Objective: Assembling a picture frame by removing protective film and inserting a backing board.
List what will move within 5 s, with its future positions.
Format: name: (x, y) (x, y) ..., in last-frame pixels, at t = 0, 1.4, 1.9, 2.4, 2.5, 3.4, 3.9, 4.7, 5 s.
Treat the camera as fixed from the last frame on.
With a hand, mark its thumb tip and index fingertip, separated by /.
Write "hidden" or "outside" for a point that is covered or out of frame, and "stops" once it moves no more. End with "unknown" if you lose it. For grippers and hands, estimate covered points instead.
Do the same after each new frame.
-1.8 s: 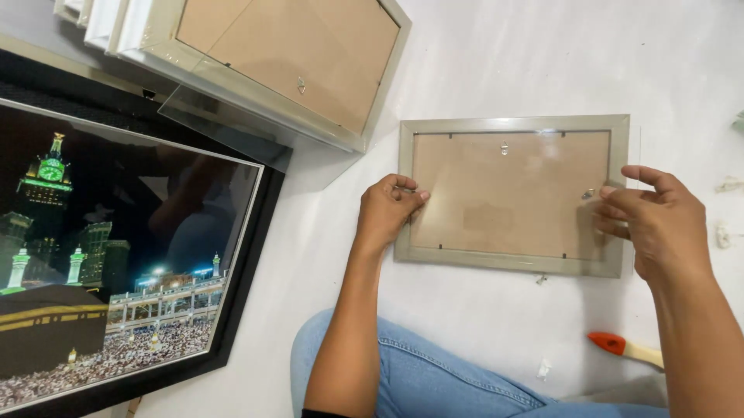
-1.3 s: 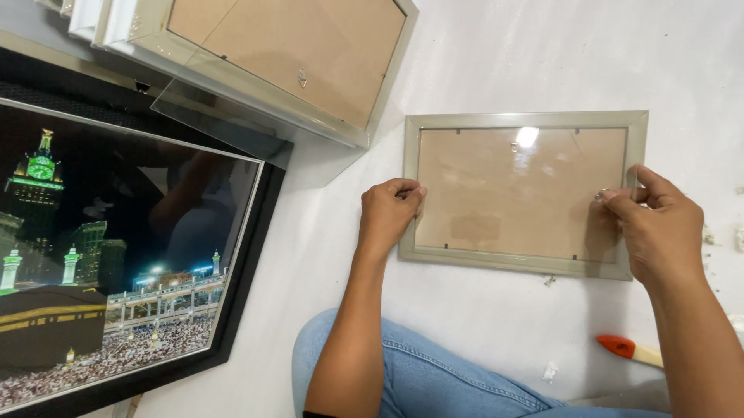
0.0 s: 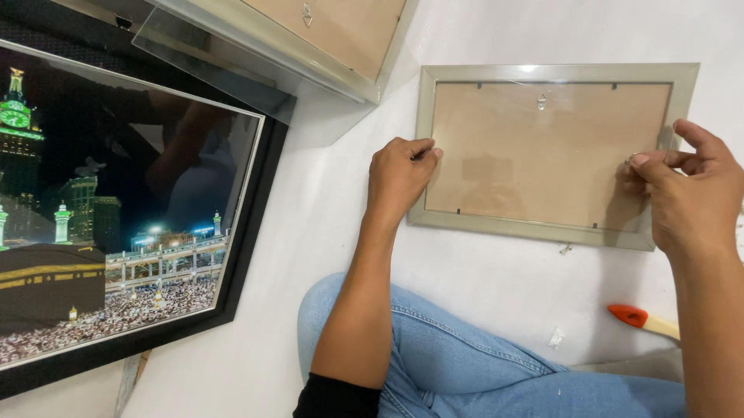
left hand: (436, 155)/(430, 148) (442, 155)/(433, 151) (443, 152)/(434, 148) (444, 150)/(436, 145) (445, 152)/(435, 148) (440, 149)/(432, 151) (436, 134)/(443, 136) (440, 151)/(446, 152) (443, 143)/(441, 148)
right hand: (645, 160)/(682, 127) (640, 169)/(667, 147) (671, 179)/(671, 154) (678, 180)/(669, 155) (672, 185)/(660, 160) (661, 178)/(657, 161) (661, 160)/(667, 152) (654, 178)/(673, 158) (662, 184)/(674, 152)

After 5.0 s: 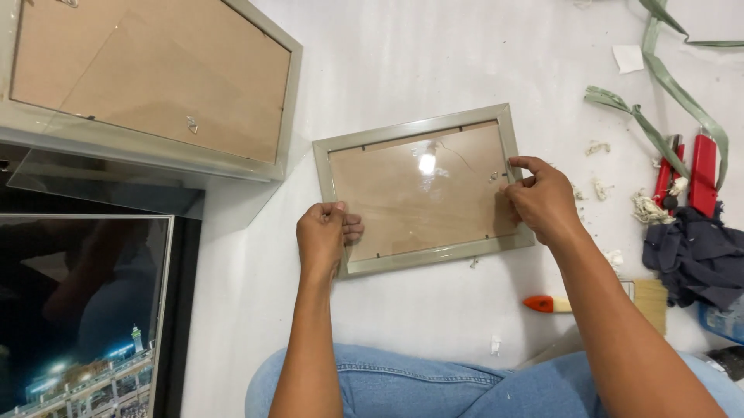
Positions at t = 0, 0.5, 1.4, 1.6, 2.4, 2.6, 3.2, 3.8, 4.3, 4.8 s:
clear glass pane: (425, 200) (430, 199) (325, 275) (203, 400) outside outside outside stops
small gray-beige picture frame: (423, 192) (423, 192) (423, 192) (423, 192) (423, 192) (423, 192) (423, 192) (440, 157) (448, 169) (456, 180)
red utility knife with black knob: (668, 172) (668, 172) (668, 172) (668, 172) (668, 172) (668, 172) (668, 172) (668, 172) (688, 132) outside
clear plastic protective film: (423, 192) (423, 192) (423, 192) (423, 192) (423, 192) (423, 192) (423, 192) (441, 157) (450, 170) (458, 182)
left hand: (339, 205)/(341, 209) (340, 203)/(343, 208) (223, 288)/(228, 283) outside outside outside unknown
right hand: (512, 195)/(513, 168) (517, 195)/(516, 169) (428, 211)/(433, 195) (310, 262)/(311, 251) (205, 357)/(199, 348) (219, 364)/(204, 336) (648, 224)/(648, 206) (672, 265)/(673, 250) (658, 159)/(689, 146) outside/(721, 177)

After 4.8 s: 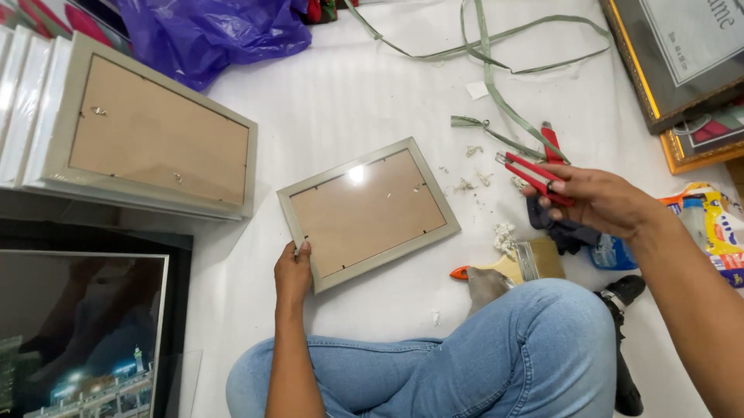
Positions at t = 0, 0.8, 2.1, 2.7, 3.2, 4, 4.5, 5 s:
small gray-beige picture frame: (369, 212) (385, 217) (385, 213) (384, 213) (384, 216) (359, 226) stops
red utility knife with black knob: (535, 178) (423, 162) (299, 240) (297, 243) (310, 283) (399, 217) (395, 186) (396, 186)
clear plastic protective film: (369, 212) (359, 226) (288, 252) stops
left hand: (305, 244)/(301, 245) (318, 256)/(313, 259) (322, 258)/(311, 252) (321, 260)/(312, 252) (323, 262)/(313, 254) (298, 260)/(285, 255) (362, 294)/(355, 247) (363, 295)/(358, 247)
right hand: (555, 184)/(531, 169) (428, 172)/(434, 164) (322, 248)/(318, 229) (321, 254)/(315, 234) (340, 289)/(337, 271) (423, 232)/(413, 204) (415, 202)/(409, 179) (416, 204)/(411, 182)

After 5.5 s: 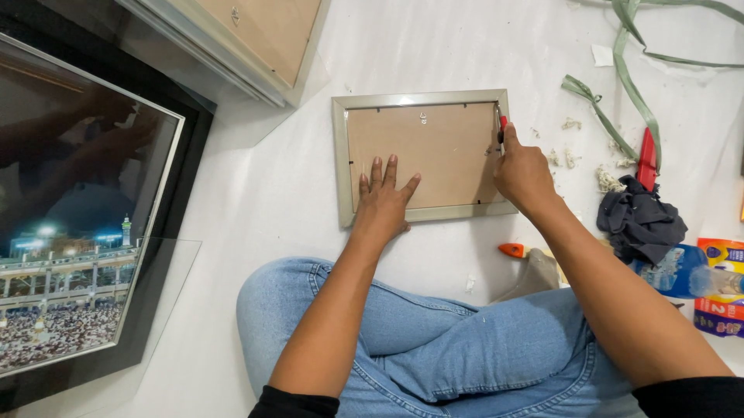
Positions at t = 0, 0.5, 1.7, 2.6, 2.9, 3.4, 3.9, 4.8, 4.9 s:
red utility knife with black knob: (503, 129) (504, 130) (526, 224) (382, 209) (381, 209) (371, 209) (381, 211) (532, 195) (539, 195)
left hand: (404, 229)/(416, 178) (404, 230)/(415, 178) (406, 230)/(416, 178) (351, 206)/(325, 190) (350, 205)/(325, 188) stops
right hand: (507, 158)/(510, 130) (508, 159)/(509, 132) (534, 244)/(531, 221) (397, 211)/(388, 200) (396, 211)/(387, 201) (386, 209)/(379, 202) (398, 213)/(390, 204) (545, 197)/(545, 190) (555, 198)/(556, 190)

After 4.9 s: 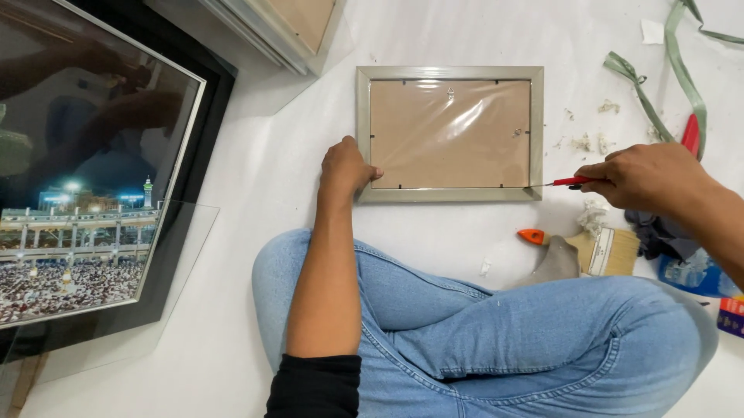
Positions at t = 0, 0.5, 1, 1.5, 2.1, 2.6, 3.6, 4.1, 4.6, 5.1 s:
small gray-beige picture frame: (449, 134) (457, 152) (470, 152) (490, 156) (468, 146) (477, 161) (462, 163) (457, 164) (458, 167) (452, 164)
red utility knife with black knob: (572, 181) (595, 121) (651, 113) (631, 119) (557, 121) (521, 143) (428, 141) (518, 145) (523, 137) (516, 127)
clear plastic protective film: (449, 131) (454, 150) (459, 144) (459, 64) (460, 39) stops
left hand: (380, 176)/(358, 158) (399, 201)/(368, 181) (418, 186)/(404, 187) (396, 7)/(381, 20) (390, 159)/(360, 158) (411, 142)/(410, 98) (399, 127)/(402, 101) (408, 115)/(406, 101) (409, 116)/(405, 95) (438, 186)/(441, 149)
right hand: (590, 184)/(590, 177) (603, 112)/(590, 137) (646, 120)/(633, 111) (627, 118)/(614, 121) (555, 131)/(557, 130) (542, 149)/(536, 125) (435, 138)/(433, 128) (509, 161)/(514, 139) (515, 146)/(525, 131) (510, 135)/(520, 123)

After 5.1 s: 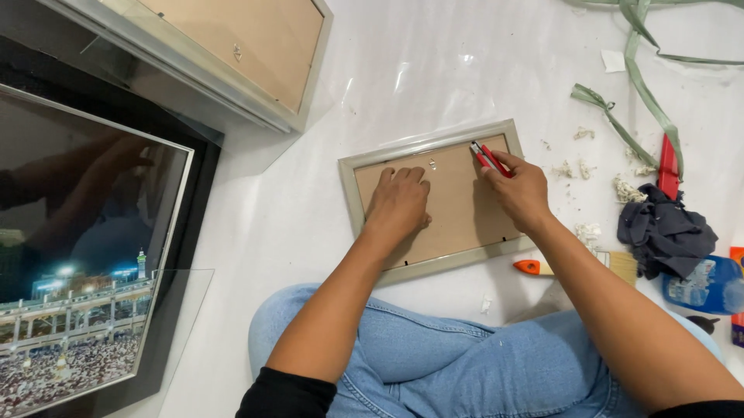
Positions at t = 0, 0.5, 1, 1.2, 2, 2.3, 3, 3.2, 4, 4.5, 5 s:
small gray-beige picture frame: (437, 202) (442, 203) (443, 206) (447, 200) (448, 189) (438, 189) (442, 190) stops
red utility knife with black knob: (491, 161) (501, 146) (476, 144) (482, 136) (511, 144) (503, 161) (459, 198) (458, 200) (458, 204) stops
left hand: (426, 224)/(424, 189) (422, 208)/(420, 182) (365, 183)/(340, 178) (368, 173)/(344, 170) (367, 167)/(338, 157) (368, 151)/(332, 135) (346, 161)/(327, 163) (354, 159)/(336, 160) (365, 205)/(345, 202) stops
right hand: (486, 170)/(495, 157) (490, 162)/(499, 160) (485, 158)/(473, 128) (489, 150)/(480, 128) (500, 161)/(513, 129) (497, 189)/(505, 168) (462, 208)/(471, 195) (461, 211)/(465, 197) (466, 216)/(464, 199) stops

